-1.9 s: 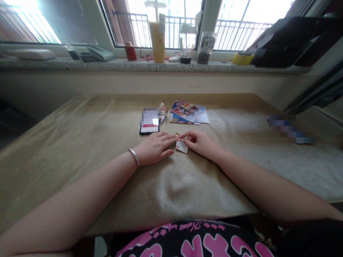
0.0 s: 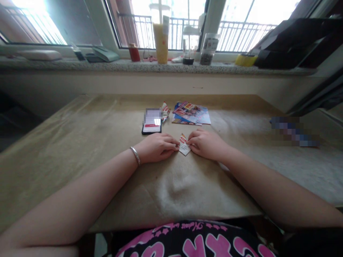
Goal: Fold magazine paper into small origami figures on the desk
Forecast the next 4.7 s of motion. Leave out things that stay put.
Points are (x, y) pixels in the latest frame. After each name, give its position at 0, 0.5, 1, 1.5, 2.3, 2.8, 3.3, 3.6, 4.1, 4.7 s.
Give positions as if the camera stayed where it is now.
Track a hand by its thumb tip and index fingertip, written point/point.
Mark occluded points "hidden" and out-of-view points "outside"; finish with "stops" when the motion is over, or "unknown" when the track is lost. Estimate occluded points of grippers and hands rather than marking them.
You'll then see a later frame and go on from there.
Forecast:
folded magazine paper origami piece: (184, 145) (180, 139) (181, 139) (181, 139) (182, 139) (181, 138) (181, 141) stops
left hand: (174, 151)/(180, 152) (172, 146)/(176, 144) (173, 149)/(181, 145) (173, 147)/(177, 145) (173, 145)/(179, 144) (174, 144)/(179, 143) (175, 143)/(178, 141) (175, 144)/(179, 140) (176, 144)/(180, 138) (174, 142)/(178, 142)
right hand: (189, 147)/(187, 146) (186, 143)/(182, 142) (187, 144)/(184, 145) (189, 142)/(188, 144) (185, 141)/(183, 133) (185, 141)/(185, 136) (184, 141)/(185, 138) (183, 143)/(185, 138) (182, 141)/(185, 141) (184, 143)/(184, 143)

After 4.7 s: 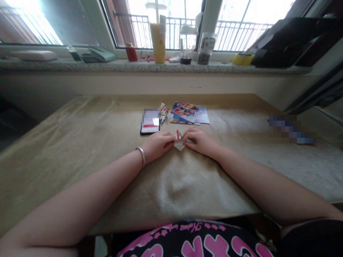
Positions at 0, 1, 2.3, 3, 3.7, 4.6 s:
folded magazine paper origami piece: (179, 141) (180, 142) (182, 141) (183, 133) (181, 137) (182, 144)
right hand: (184, 143)/(183, 143) (186, 142)/(182, 145) (186, 138)/(187, 138) (187, 133)/(187, 132) (185, 142)/(182, 139) (183, 142)/(182, 137)

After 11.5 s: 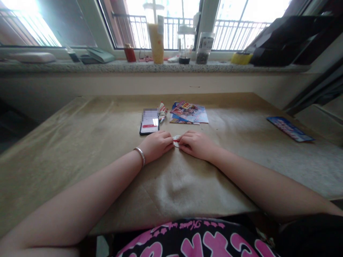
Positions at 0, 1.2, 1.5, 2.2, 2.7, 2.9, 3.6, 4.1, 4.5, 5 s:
left hand: (174, 145)/(170, 145) (175, 145)/(169, 146) (174, 146)/(171, 148) (174, 147)/(172, 147) (174, 149)/(179, 146) stops

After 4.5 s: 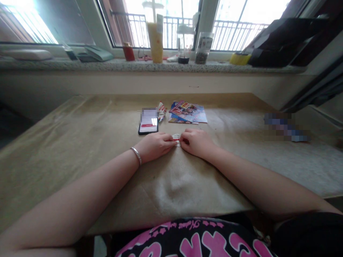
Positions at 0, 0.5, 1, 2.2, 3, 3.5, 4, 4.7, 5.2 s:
left hand: (173, 147)/(177, 144) (173, 146)/(177, 145) (172, 146)/(177, 144) (165, 147)/(168, 148) (171, 147)/(177, 144) (167, 145)/(172, 146) (169, 145)/(172, 145) (172, 147)/(175, 142) (175, 155)/(178, 142)
right hand: (182, 141)/(183, 143) (181, 141)/(182, 143) (181, 145)/(180, 144) (187, 144)/(189, 146) (182, 144)/(182, 145) (186, 143)/(186, 144) (185, 140)/(183, 139) (183, 143)/(179, 144) (182, 147)/(175, 143)

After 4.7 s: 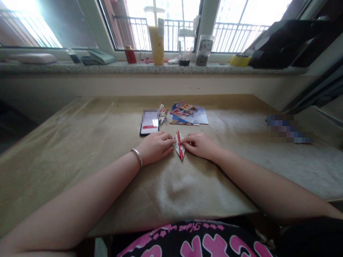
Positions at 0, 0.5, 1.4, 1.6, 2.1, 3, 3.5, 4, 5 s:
left hand: (174, 148)/(177, 143) (177, 156)/(180, 143) (169, 148)/(179, 142) (171, 147)/(179, 143) (176, 146)/(179, 145) (176, 147)/(174, 148) (175, 149)/(180, 149) stops

